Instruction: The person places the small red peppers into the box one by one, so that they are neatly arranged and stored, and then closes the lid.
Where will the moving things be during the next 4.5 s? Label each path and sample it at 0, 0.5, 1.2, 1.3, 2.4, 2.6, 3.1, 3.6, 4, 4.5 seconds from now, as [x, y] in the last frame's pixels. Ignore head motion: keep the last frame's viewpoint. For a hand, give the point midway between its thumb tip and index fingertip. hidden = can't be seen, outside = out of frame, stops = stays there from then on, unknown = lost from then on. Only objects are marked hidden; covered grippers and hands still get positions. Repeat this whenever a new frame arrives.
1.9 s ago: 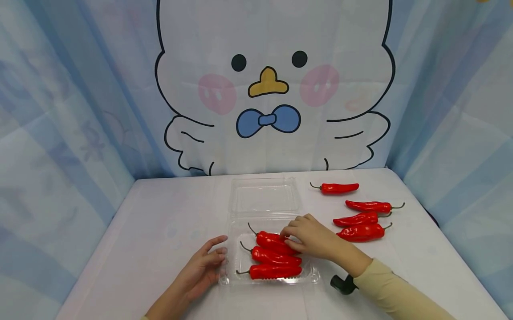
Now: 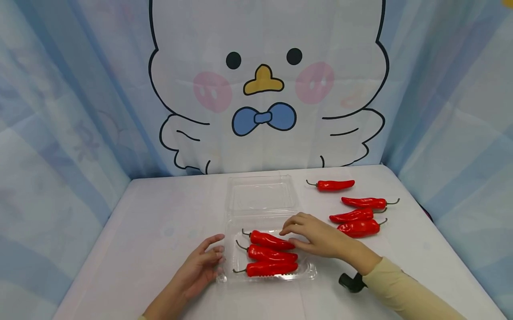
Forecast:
plump red chili pepper: [359, 228] [359, 228] [359, 228] [359, 228] [356, 233] [356, 233] [355, 230] [349, 226] [347, 221] [341, 221]
right hand: [287, 239] [303, 237] [328, 235] [333, 236] [344, 235] [345, 235] [345, 228] [338, 222] [333, 213] [331, 205]

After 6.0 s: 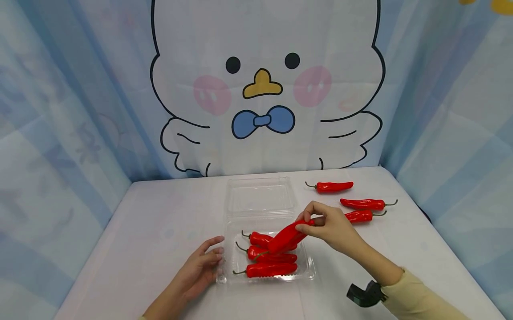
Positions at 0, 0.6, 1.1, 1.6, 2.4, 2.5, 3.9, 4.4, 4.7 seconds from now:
plump red chili pepper: [289, 237] [277, 254] [277, 260] stops
red chili pepper: [353, 217] [353, 217] [353, 217] [353, 217] [353, 217] [353, 217] [353, 216] [365, 230] [365, 228]
right hand: [302, 224] [292, 241] [285, 248] [284, 260] [284, 248] [287, 243] [361, 216] stops

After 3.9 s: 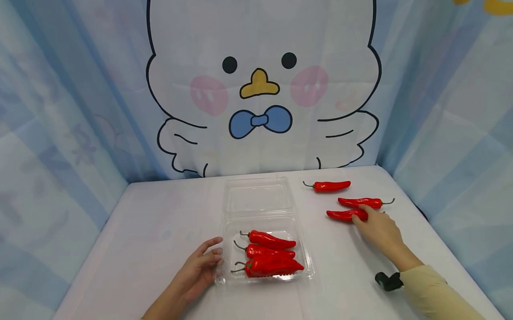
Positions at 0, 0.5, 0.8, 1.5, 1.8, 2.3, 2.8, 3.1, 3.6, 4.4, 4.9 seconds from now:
red chili pepper: [350, 215] [363, 229] [363, 226] [358, 216] [354, 216] [339, 215] [328, 215] [320, 216] [305, 220] [282, 231] [273, 245]
right hand: [359, 214] [360, 215] [361, 214] [350, 215] [344, 214] [330, 212] [318, 212] [311, 214] [297, 217] [273, 227] [264, 241]

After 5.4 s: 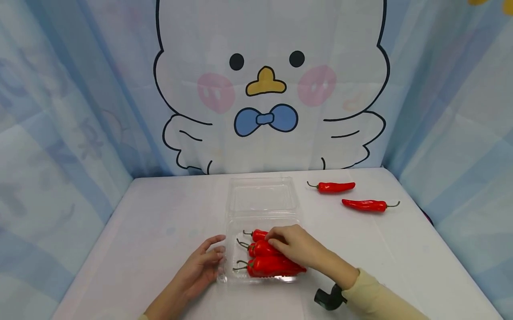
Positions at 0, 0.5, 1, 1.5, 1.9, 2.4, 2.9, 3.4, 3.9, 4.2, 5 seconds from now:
red chili pepper: [366, 206] [366, 206] [366, 206] [366, 206] [366, 206] [366, 206] [366, 206] [367, 208] [371, 210] [371, 211] [359, 214]
right hand: [269, 242] [273, 238] [282, 231] [294, 220] [309, 214] [333, 214] [358, 214] [373, 211] [378, 206] [378, 206] [363, 209]

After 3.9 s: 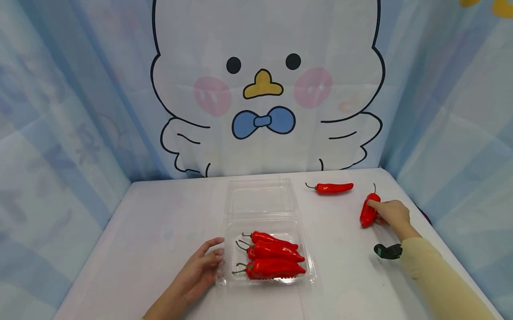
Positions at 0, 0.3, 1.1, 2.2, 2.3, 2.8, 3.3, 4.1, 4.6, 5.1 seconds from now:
red chili pepper: [370, 211] [369, 211] [358, 215] [328, 217] [323, 217] [307, 219] [288, 225] [275, 238] stops
right hand: [376, 207] [376, 207] [361, 210] [327, 211] [323, 211] [305, 214] [285, 220] [274, 231] [273, 230] [278, 223]

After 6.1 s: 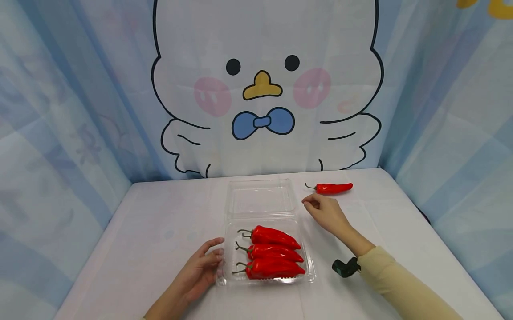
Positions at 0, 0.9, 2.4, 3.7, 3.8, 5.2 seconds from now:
slim red chili pepper: [333, 188] [333, 188] [332, 189] [322, 192] [320, 192] [279, 206]
right hand: [305, 203] [329, 194] [326, 188] [317, 191] [314, 191] [278, 206]

